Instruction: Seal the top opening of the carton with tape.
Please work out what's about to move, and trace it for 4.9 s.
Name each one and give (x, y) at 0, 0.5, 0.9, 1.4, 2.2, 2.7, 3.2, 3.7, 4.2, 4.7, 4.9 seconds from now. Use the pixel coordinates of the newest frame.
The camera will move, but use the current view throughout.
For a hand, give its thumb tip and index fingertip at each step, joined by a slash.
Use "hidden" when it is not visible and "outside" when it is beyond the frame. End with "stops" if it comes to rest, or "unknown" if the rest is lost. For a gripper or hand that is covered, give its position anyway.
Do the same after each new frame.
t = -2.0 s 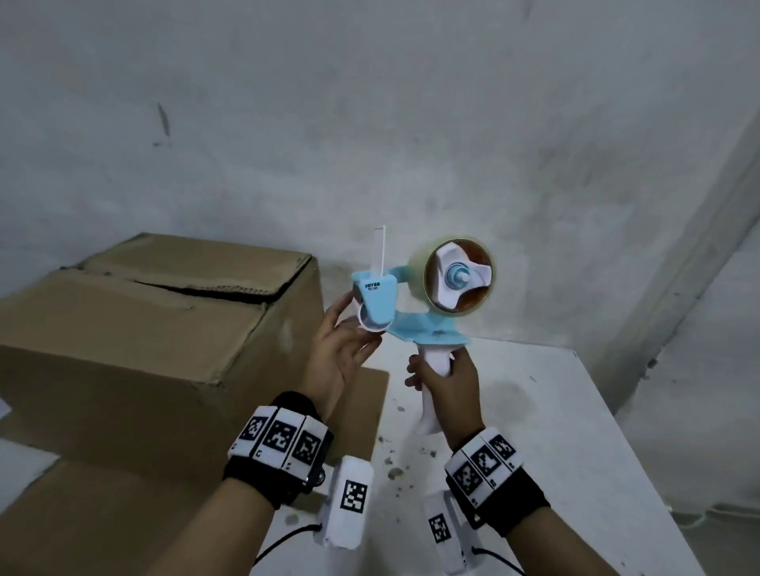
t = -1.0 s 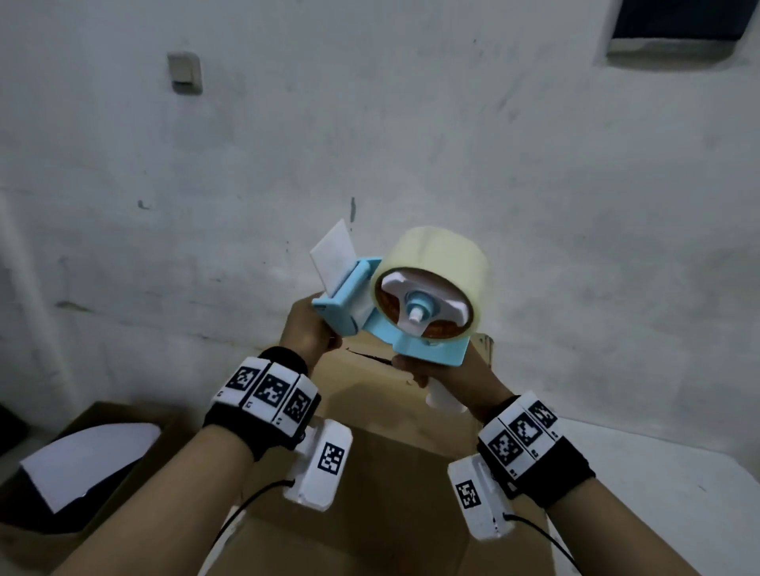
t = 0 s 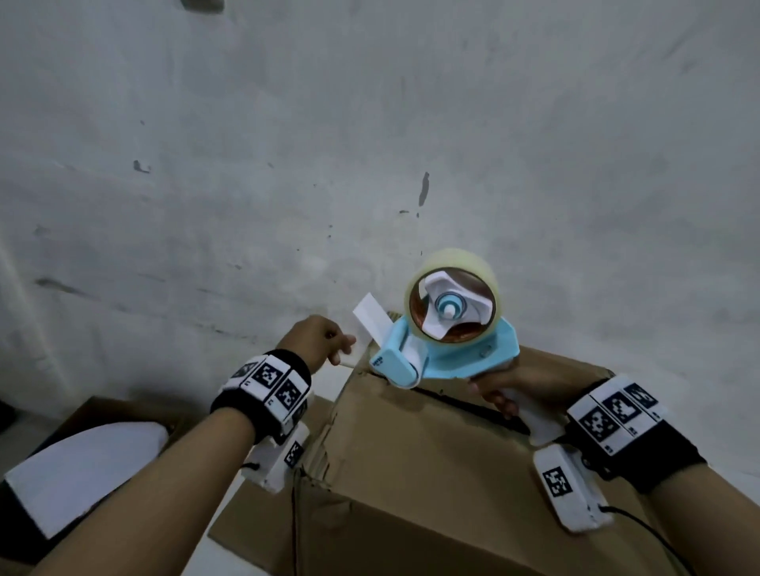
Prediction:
blue and white tape dispenser with clear tape roll: (449, 338) (433, 359) (429, 361) (432, 359) (430, 362) (459, 356) (581, 400) (567, 397) (569, 395) (574, 394) (581, 388)
left hand: (353, 333)/(348, 353) (355, 352)/(355, 372) (350, 363)/(345, 360) (358, 343)/(368, 357) (382, 362)/(397, 368) (390, 355)/(391, 346) (396, 357)/(390, 341) (440, 378)/(427, 350) (487, 443)/(459, 398) (505, 439)/(457, 388) (518, 449)/(475, 402)
right hand: (465, 389)/(483, 386) (453, 409)/(472, 407) (452, 412)/(472, 414) (458, 413)/(475, 412) (455, 416)/(476, 416) (493, 416)/(518, 418) (626, 463)/(635, 452) (613, 451)/(629, 448) (605, 452)/(631, 451) (609, 452)/(635, 451) (610, 442)/(635, 442)

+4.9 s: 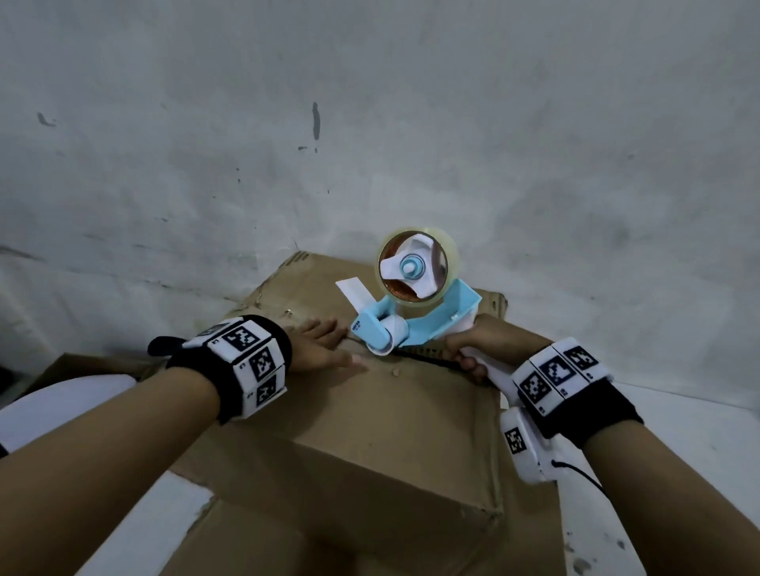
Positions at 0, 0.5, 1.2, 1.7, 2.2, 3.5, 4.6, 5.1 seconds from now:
blue and white tape dispenser with clear tape roll: (416, 303) (421, 316) (454, 314) (610, 331) (637, 355) (742, 391) (682, 394) (626, 398)
left hand: (361, 362)/(343, 327) (353, 347)/(351, 323) (354, 358)/(353, 335) (360, 360)/(368, 332) (562, 425)/(472, 358) (520, 405)/(512, 337) (545, 385)/(507, 329) unknown
right hand: (442, 351)/(454, 348) (442, 365)/(451, 358) (476, 365)/(498, 363) (615, 391)/(619, 376) (627, 411)/(615, 402) (719, 450)/(731, 432) (630, 435)/(671, 445) (617, 445)/(638, 451)

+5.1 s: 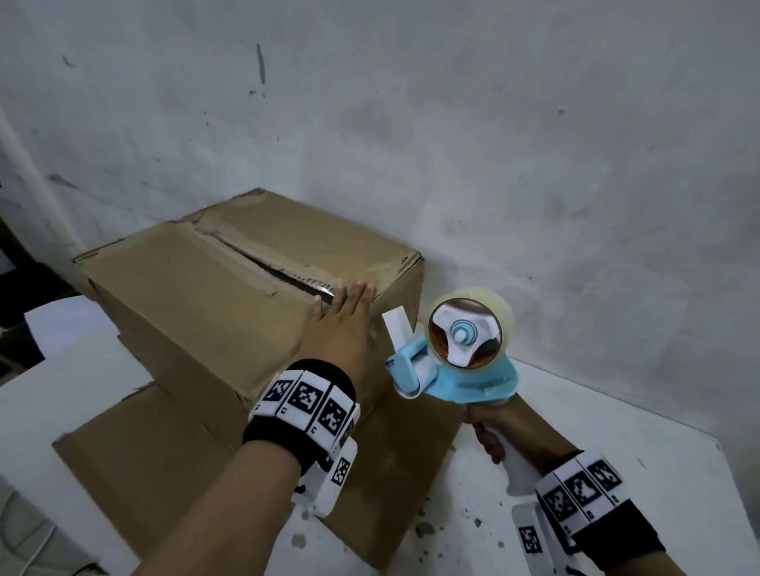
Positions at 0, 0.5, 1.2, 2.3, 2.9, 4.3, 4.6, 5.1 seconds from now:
blue and white tape dispenser with clear tape roll: (461, 362) (440, 369) (458, 437) (420, 458) (420, 458) (420, 458) (420, 458) (428, 449)
right hand: (464, 415)/(472, 421) (427, 420)/(440, 428) (453, 486)/(465, 489) (447, 407)/(443, 374) (368, 324)/(336, 273) (308, 297)/(307, 274) (378, 376)/(382, 329) (409, 485)/(449, 463)

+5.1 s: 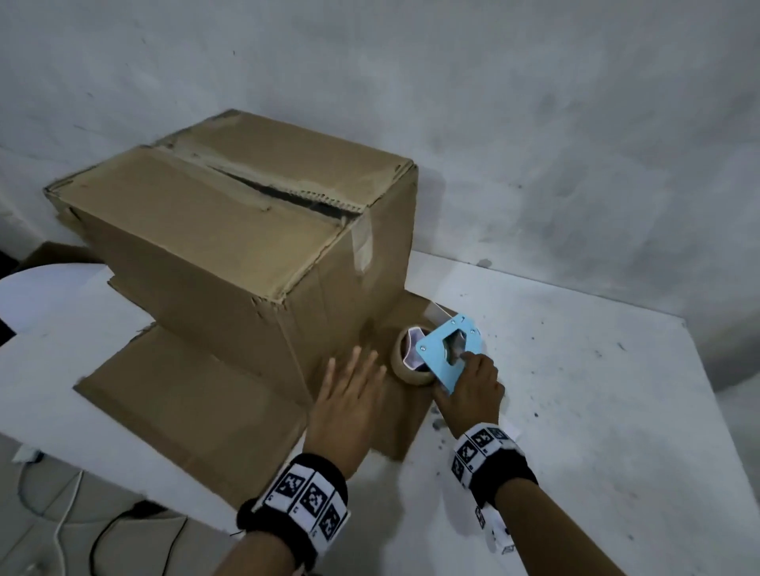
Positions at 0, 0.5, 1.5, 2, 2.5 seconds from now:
blue and white tape dispenser with clear tape roll: (439, 354) (455, 356) (279, 414) (242, 319) (290, 167)
left hand: (371, 418)/(382, 387) (390, 434)/(378, 409) (206, 352)/(222, 342) (190, 289)/(220, 265) (269, 153)/(281, 138)
right hand: (423, 388)/(457, 366) (465, 393)/(475, 404) (278, 483)/(309, 483) (229, 410)/(262, 410) (309, 267)/(318, 263)

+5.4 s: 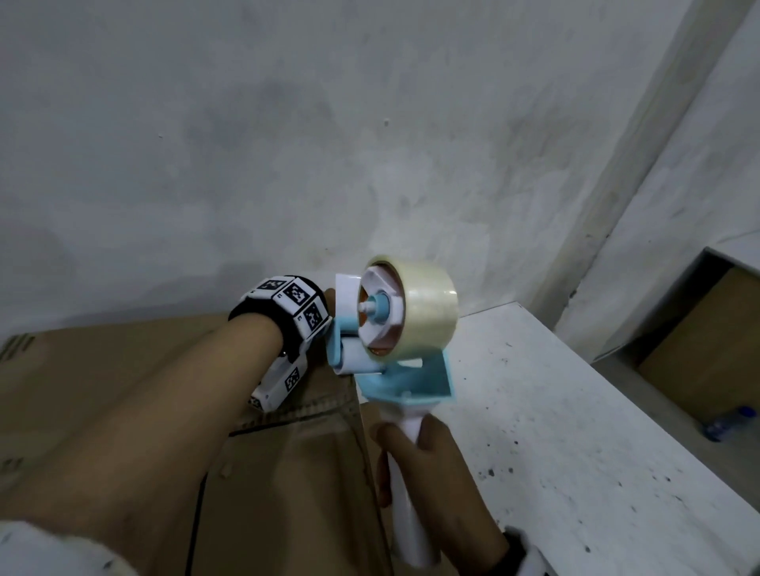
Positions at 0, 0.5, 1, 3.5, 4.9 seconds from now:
blue and white tape dispenser with clear tape roll: (401, 350) (425, 413) (460, 506) outside outside

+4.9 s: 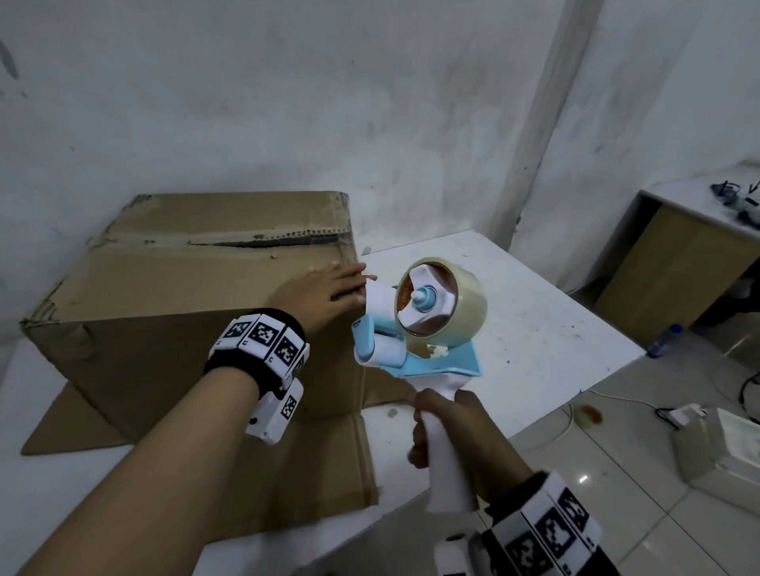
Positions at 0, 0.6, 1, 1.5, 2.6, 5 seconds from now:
blue and white tape dispenser with clear tape roll: (427, 338) (431, 350) (440, 355) (431, 354) (446, 341) (405, 179)
left hand: (369, 296)/(372, 271) (367, 307)/(374, 268) (371, 307)/(376, 271) (371, 309)/(379, 271) (371, 319)/(372, 294) (345, 208)/(328, 185)
right hand: (407, 395)/(412, 411) (402, 403)/(417, 424) (410, 407)/(427, 432) (401, 398)/(417, 424) (427, 388)/(444, 405) (398, 213)/(415, 222)

